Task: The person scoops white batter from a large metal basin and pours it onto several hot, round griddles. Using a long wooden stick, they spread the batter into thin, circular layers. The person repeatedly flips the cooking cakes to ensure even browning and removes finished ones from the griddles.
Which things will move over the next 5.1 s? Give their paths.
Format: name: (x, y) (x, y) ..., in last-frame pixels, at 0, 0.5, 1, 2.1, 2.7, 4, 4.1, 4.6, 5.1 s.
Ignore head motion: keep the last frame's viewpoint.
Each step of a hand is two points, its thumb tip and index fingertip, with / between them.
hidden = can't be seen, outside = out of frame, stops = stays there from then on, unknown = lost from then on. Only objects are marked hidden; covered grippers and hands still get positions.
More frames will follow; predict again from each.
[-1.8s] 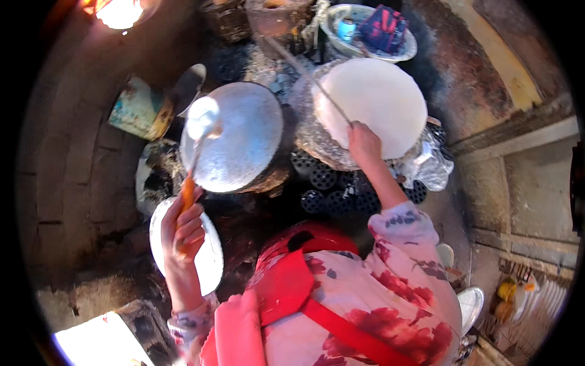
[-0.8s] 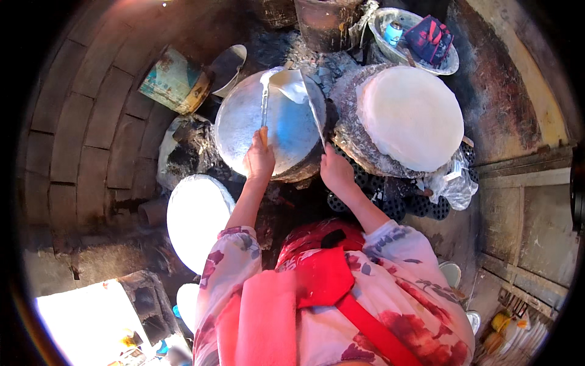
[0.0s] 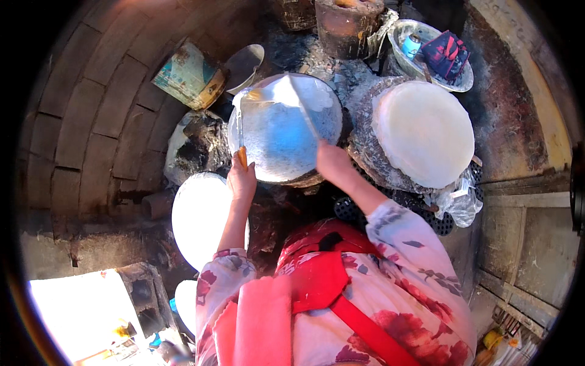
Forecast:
metal ladle with orange handle: (239, 131) (227, 152) (219, 171) (221, 192) (236, 200) (233, 191) (236, 190) (239, 186) (243, 188)
long flat spreading stick: (304, 113) (278, 119) (295, 93) (288, 144) (304, 184) (337, 139) (327, 135) (308, 93) (300, 131)
left hand: (253, 164)/(237, 153) (244, 181)/(227, 172) (238, 205)/(223, 200) (243, 226)/(231, 223) (257, 247)/(244, 234) (244, 227)/(249, 226) (245, 226)/(250, 224) (247, 221)/(251, 216) (248, 221)/(254, 216)
right hand: (324, 151)/(326, 146) (316, 142)/(316, 141) (325, 123)/(325, 123) (338, 141)/(337, 141) (323, 201)/(328, 201) (358, 170)/(362, 174) (354, 167)/(358, 170) (334, 122)/(336, 124) (332, 158)/(333, 158)

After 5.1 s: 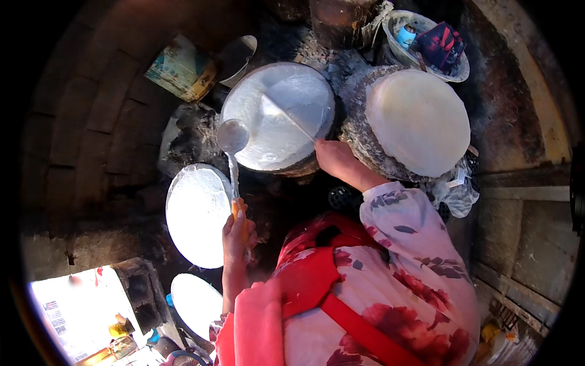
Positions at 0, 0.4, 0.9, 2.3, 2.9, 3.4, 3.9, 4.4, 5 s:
metal ladle with orange handle: (234, 178) (231, 170) (239, 165) (171, 275) (192, 320) (193, 314) (192, 314) (191, 314) (200, 329)
long flat spreading stick: (292, 120) (284, 118) (277, 141) (280, 127) (253, 172) (267, 183) (264, 169) (214, 170) (272, 156)
thin round white pancake: (199, 215) (199, 215) (199, 215) (199, 215) (199, 215) (199, 215) (196, 228) (197, 226) (188, 237)
left hand: (239, 212)/(246, 206) (236, 198)/(242, 197) (241, 190)/(251, 188) (178, 299)/(183, 284) (203, 335)/(202, 322) (204, 332)/(203, 319) unknown
right hand: (324, 147)/(326, 147) (330, 135)/(329, 136) (304, 171)/(310, 173) (317, 152)/(325, 150) (306, 179)/(317, 172) (314, 194)/(326, 184) (307, 176)/(317, 164) (241, 173)/(254, 162) (296, 187)/(302, 186)

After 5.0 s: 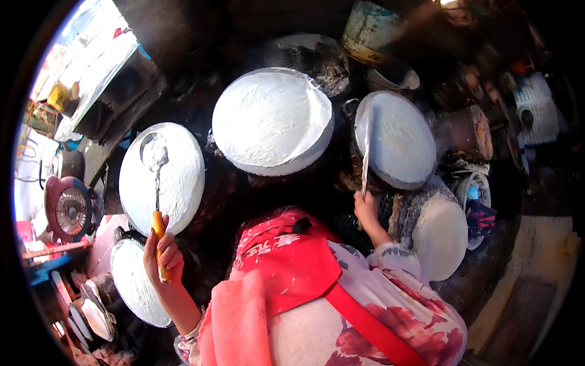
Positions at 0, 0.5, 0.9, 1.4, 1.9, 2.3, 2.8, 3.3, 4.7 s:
metal ladle with orange handle: (157, 199) (154, 189) (147, 195) (146, 201) (177, 183) (233, 201) (255, 211) (222, 254) outside
long flat spreading stick: (367, 156) (334, 79) (310, 38) (248, 30) (446, 147) (528, 238) (426, 222) (350, 179) (262, 332)
thin round white pancake: (271, 119) (268, 119) (246, 117) (222, 106) (341, 179) (499, 241) (441, 259) (441, 259) hidden
left hand: (150, 231)/(165, 214) (141, 224)/(158, 209) (138, 227)/(153, 215) (139, 232)/(154, 218) (161, 215)/(182, 205) (198, 227)/(225, 221) (211, 247)/(242, 242) (206, 291)/(236, 280) outside
right hand: (354, 189)/(355, 193) (317, 113)/(321, 122) (287, 76)/(288, 85) (230, 70)/(235, 82) (411, 169)/(408, 160) (513, 243)/(513, 237) (417, 269)/(421, 268) (363, 238)/(363, 243) (288, 318)/(288, 313)

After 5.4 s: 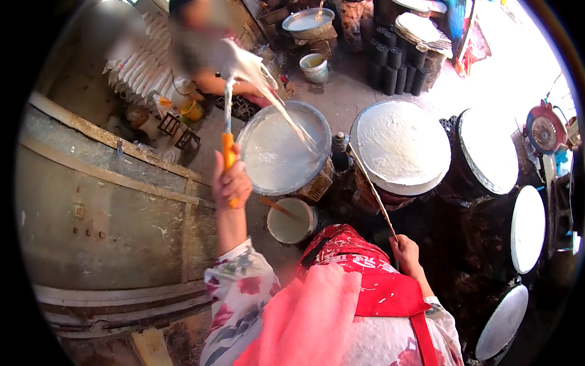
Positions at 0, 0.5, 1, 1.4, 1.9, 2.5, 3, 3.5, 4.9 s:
metal ladle with orange handle: (228, 119) (258, 149) (176, 99) (229, 133) (245, 116) (224, 95) (240, 115) (391, 115) (503, 337)
long flat spreading stick: (373, 190) (397, 199) (389, 193) (392, 190) (410, 197) (402, 194) (405, 191) (458, 220) (479, 348)
left hand: (222, 154)/(240, 148) (261, 165)/(268, 168) (176, 126)/(193, 120) (240, 147)/(244, 152) (240, 139)/(253, 139) (220, 113)/(232, 112) (253, 136)/(253, 141) (374, 126)/(386, 136) (497, 325)/(504, 328)
right hand: (393, 240)/(396, 242) (404, 244)/(407, 251) (397, 238)/(400, 247) (397, 237)/(399, 245) (404, 247)/(402, 256) (397, 242)/(395, 250) (398, 240)/(395, 248) (434, 258)/(426, 265) (469, 337)/(463, 337)

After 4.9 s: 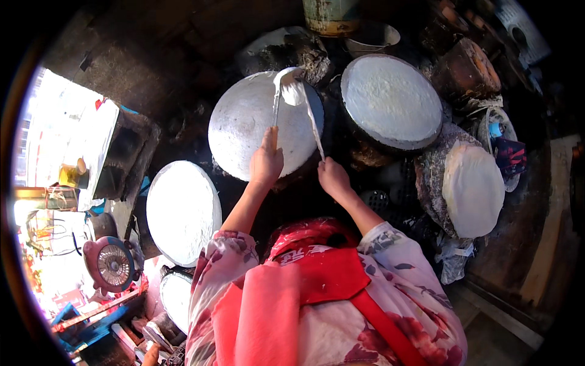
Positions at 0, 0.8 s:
metal ladle with orange handle: (276, 113) (228, 126)
long flat spreading stick: (313, 124) (278, 113)
left hand: (278, 149)/(269, 127) (238, 162)/(225, 142)
right hand: (320, 162)/(325, 166) (304, 147)/(307, 147)

